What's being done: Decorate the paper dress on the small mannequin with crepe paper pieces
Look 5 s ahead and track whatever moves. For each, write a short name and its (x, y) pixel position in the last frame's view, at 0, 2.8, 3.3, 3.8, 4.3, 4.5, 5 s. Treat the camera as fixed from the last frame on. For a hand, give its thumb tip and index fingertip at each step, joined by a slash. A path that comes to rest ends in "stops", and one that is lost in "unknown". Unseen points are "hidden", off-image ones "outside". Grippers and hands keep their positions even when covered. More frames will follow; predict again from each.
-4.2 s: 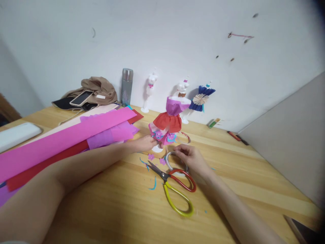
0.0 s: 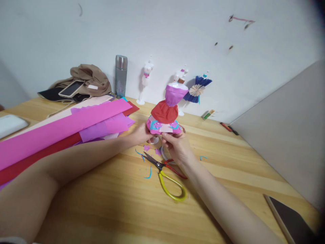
small mannequin in purple and red paper dress: (166, 112) hidden hidden (160, 107) stops
right hand: (159, 134)/(165, 132) (168, 135)/(168, 137) (163, 144)/(163, 144) (166, 135)/(163, 132) (165, 126)/(168, 131) (164, 124)/(170, 131) (163, 126)/(165, 130)

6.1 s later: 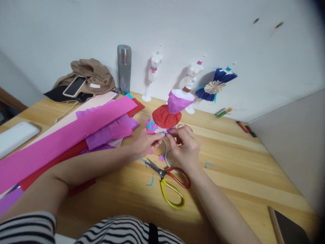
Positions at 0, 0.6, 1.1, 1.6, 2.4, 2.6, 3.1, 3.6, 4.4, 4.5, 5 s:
right hand: (169, 134)/(166, 135) (170, 132)/(171, 135) (170, 132)/(172, 134) (169, 133)/(168, 135) (170, 132)/(170, 135) (170, 133)/(169, 135) (169, 135)/(163, 133) (167, 138)/(161, 131) (185, 131)/(179, 129) (188, 131)/(182, 130) (176, 139)/(166, 135)

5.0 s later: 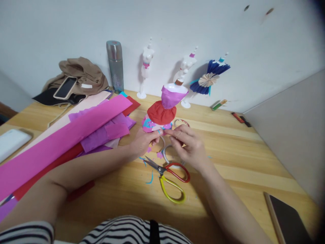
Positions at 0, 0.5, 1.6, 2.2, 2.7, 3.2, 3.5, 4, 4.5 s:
left hand: (164, 130)/(157, 136) (163, 131)/(157, 135) (163, 125)/(159, 134) (169, 150)/(165, 150) (171, 163)/(164, 166) (144, 154)/(143, 154) (138, 144)/(139, 147) stops
right hand: (172, 136)/(161, 133) (168, 137)/(159, 129) (180, 137)/(174, 139) (169, 148)/(167, 153) (165, 156)/(166, 163) (167, 158)/(161, 157) (164, 151)/(163, 154) (151, 151)/(147, 152) unknown

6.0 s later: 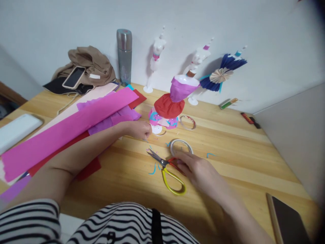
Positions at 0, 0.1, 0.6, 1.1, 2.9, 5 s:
scissors with red and yellow handles: (168, 167) (168, 168) (202, 156) hidden (222, 144) (212, 136)
white tape roll: (181, 150) (181, 150) (181, 150) (181, 150) (204, 138) (189, 136)
left hand: (143, 137)/(142, 139) (143, 137)/(143, 138) (148, 142)/(146, 145) (155, 150)/(154, 153) (190, 143)/(191, 149) (178, 141)/(178, 143)
right hand: (179, 164)/(175, 166) (179, 168)/(172, 169) (212, 159)/(210, 163) unknown

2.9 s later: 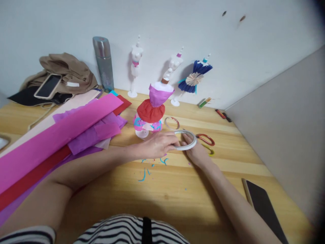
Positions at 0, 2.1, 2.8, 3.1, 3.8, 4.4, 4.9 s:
scissors with red and yellow handles: (202, 142) (194, 135) stops
white tape roll: (184, 140) (173, 138) (174, 138) (175, 139) (178, 140) (183, 136) (186, 134)
left hand: (174, 144)/(176, 149) (164, 143)/(165, 145) (164, 144)/(167, 146) unknown
right hand: (182, 142)/(179, 135) (189, 142)/(188, 142) (191, 144)/(194, 148) (181, 146)/(178, 143) (182, 145)/(182, 149) (190, 143)/(189, 146) (192, 142)/(188, 145)

